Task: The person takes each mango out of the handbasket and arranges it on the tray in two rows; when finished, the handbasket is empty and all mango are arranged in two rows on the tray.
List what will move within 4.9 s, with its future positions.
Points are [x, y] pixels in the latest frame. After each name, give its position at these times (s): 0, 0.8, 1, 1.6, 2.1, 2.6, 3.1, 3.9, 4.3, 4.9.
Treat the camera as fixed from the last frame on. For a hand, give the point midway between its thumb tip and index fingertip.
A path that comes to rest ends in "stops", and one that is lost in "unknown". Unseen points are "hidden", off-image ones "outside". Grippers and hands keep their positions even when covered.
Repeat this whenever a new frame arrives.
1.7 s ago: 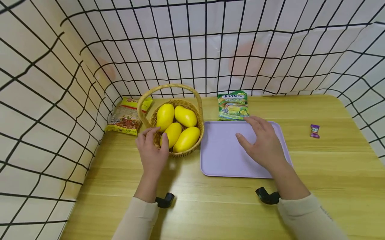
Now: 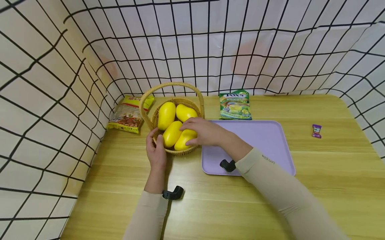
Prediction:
yellow mango: [186, 139] [185, 139] [185, 139] [185, 139] [184, 139] [185, 139] [182, 135] [203, 133] [213, 130] [224, 126]
right hand: [186, 138] [186, 139] [186, 140] [186, 140] [186, 141] [186, 140] [184, 134] [204, 131] [217, 126] [229, 118]

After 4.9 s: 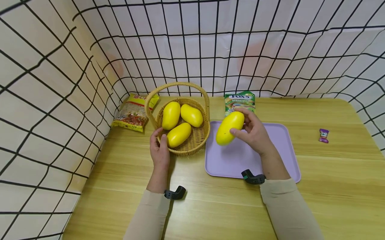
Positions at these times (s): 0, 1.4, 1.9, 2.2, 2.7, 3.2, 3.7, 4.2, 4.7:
yellow mango: [230, 128] [224, 125] [219, 131] stops
right hand: [235, 120] [228, 115] [221, 122] [222, 122] [222, 122] [222, 122] [223, 123] stops

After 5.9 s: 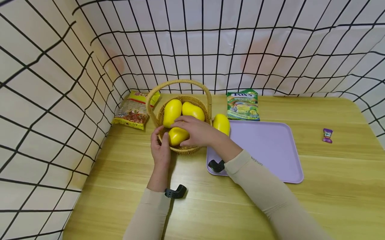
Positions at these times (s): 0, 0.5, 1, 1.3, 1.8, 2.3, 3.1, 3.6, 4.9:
yellow mango: [179, 135] [178, 135] [178, 136] [178, 136] [178, 136] [177, 137] [197, 129] [227, 130] [266, 131]
right hand: [179, 135] [178, 136] [178, 136] [178, 137] [178, 137] [179, 137] [196, 129] [223, 127] [267, 123]

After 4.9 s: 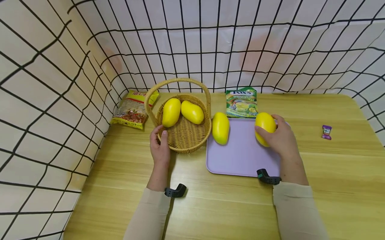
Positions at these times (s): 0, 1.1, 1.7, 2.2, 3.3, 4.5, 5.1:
right hand: [266, 120] [270, 122] [274, 120] [255, 115] [183, 112] stops

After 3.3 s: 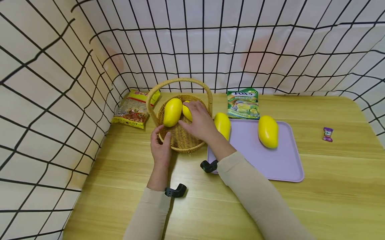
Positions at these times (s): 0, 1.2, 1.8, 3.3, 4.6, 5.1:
yellow mango: [188, 111] [188, 114] [188, 115] [186, 112] [215, 134] [227, 135]
right hand: [184, 112] [184, 114] [185, 115] [184, 112] [218, 133] [230, 133]

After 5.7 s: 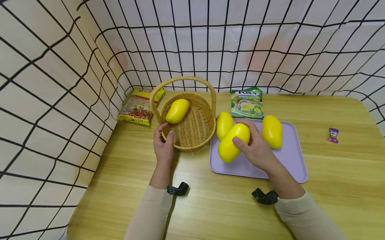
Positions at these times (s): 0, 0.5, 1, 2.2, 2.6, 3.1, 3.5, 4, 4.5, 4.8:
yellow mango: [233, 142] [232, 155] [221, 158] [219, 155] stops
right hand: [237, 129] [231, 140] [221, 148] [221, 144] [221, 144] [221, 144] [221, 144] [226, 139] [203, 140] [191, 130]

